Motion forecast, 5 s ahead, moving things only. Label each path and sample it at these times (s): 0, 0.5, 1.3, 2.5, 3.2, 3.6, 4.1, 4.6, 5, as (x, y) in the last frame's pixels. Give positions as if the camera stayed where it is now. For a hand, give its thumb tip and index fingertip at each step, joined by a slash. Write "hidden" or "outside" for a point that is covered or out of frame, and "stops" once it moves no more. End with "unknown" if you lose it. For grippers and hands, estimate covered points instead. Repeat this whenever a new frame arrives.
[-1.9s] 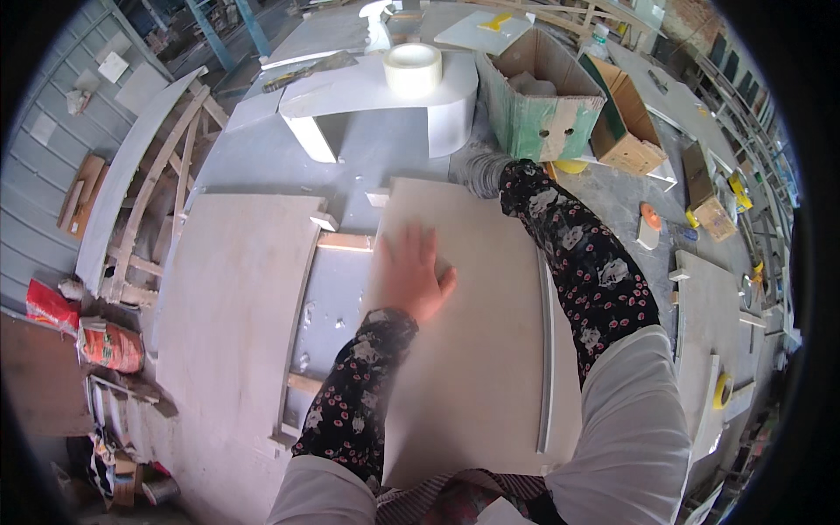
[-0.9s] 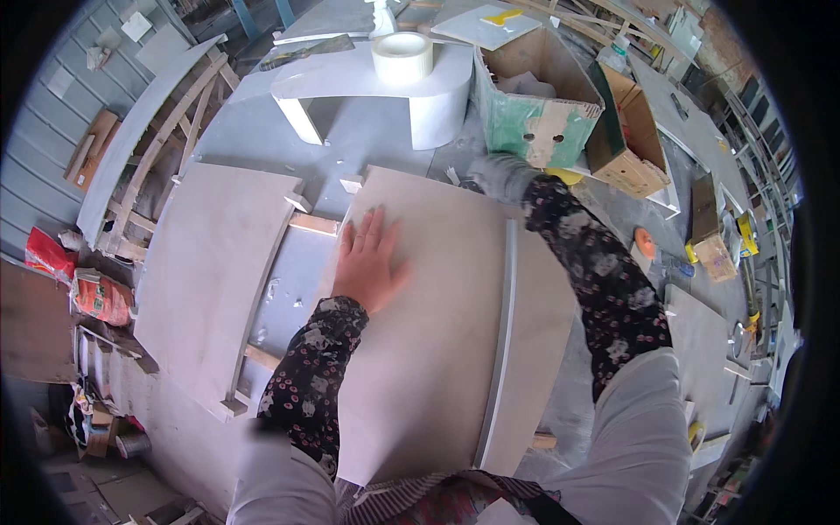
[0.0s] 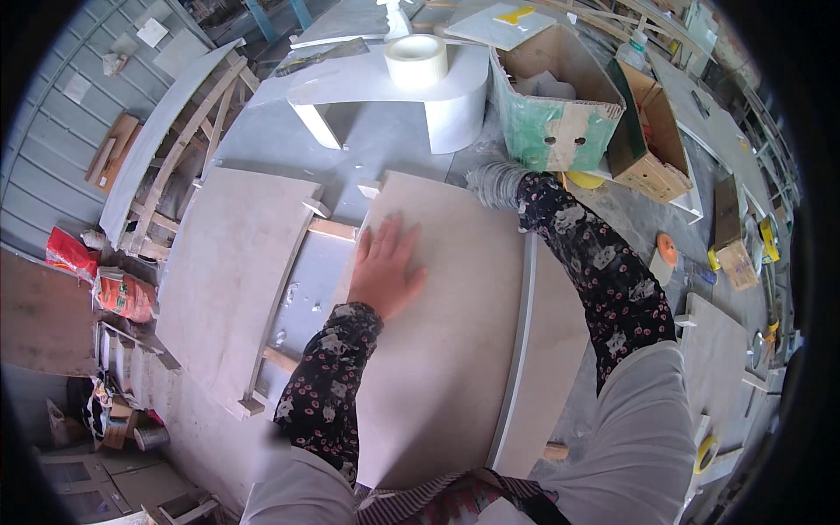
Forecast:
thin dark scraper blade: (500, 196) (509, 200) (481, 190) (561, 216) (541, 209) (555, 215) (610, 222) (514, 203) (585, 230)
right hand: (488, 192)/(486, 191) (525, 204)/(527, 204) (499, 188)/(498, 185) (575, 227)/(567, 222) (551, 209)/(553, 209) (565, 223)/(566, 221) (612, 224)/(612, 222) (524, 207)/(524, 206) (595, 239)/(589, 237)

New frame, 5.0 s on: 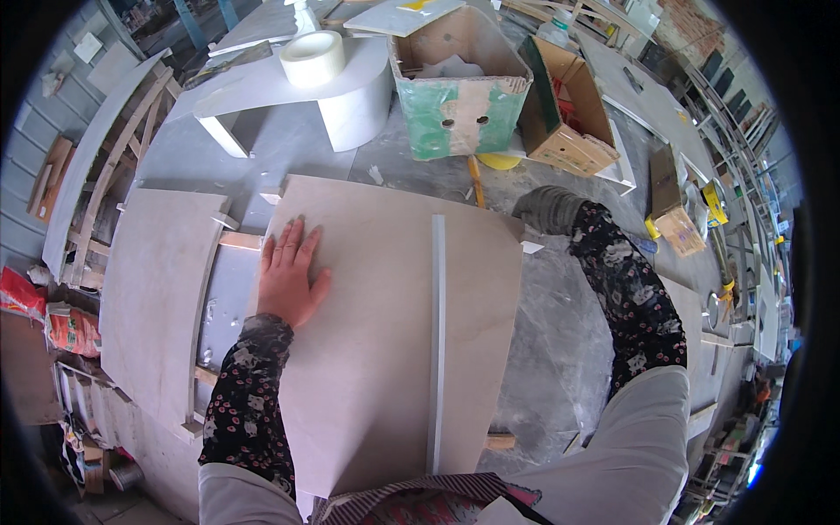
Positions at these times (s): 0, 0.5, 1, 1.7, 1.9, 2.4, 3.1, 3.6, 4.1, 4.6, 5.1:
thin dark scraper blade: (511, 215) (461, 198) (488, 208) (489, 207) (495, 209) (521, 211) (490, 205) (586, 224) (510, 485) (513, 485) (534, 489)
right hand: (522, 223)/(515, 221) (473, 201)/(466, 197) (504, 211)/(494, 207) (499, 216)/(496, 213) (507, 218)/(501, 213) (541, 225)/(532, 218) (502, 212)/(496, 210) (577, 241)/(569, 230) (515, 500)/(515, 490) (506, 505)/(510, 493) (543, 495)/(540, 482)

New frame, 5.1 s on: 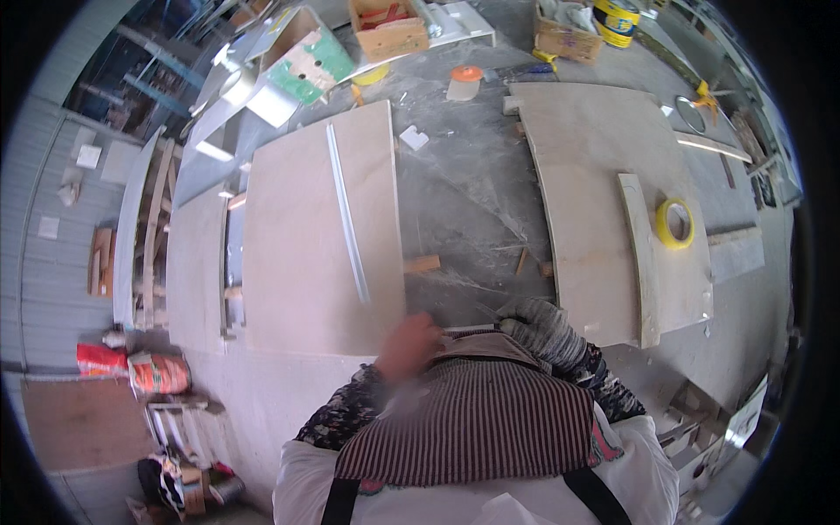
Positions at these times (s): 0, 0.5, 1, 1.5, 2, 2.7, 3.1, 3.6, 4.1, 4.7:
thin dark scraper blade: (491, 319) (493, 295) (483, 264) (470, 231) (406, 157) (391, 126) (386, 129) (385, 145) (399, 125) (425, 107)
small white stone block: (413, 136) (413, 136) (420, 140) (325, 177) (299, 197) stops
left hand: (438, 343)/(438, 336) (306, 251)/(302, 252) (421, 161)/(409, 137) (332, 191)/(316, 170) (386, 154)/(379, 140) (385, 116)/(375, 121) (385, 118)/(375, 123) (384, 131)/(375, 136) (386, 110)/(385, 117) (369, 114)/(365, 115)
right hand: (504, 326)/(498, 312) (513, 308)/(505, 297) (501, 278)/(496, 270) (483, 236)/(478, 235) (414, 154)/(412, 145) (393, 135)/(396, 127) (392, 129)/(396, 127) (391, 146)/(393, 137) (397, 128)/(397, 121) (423, 109)/(425, 104)

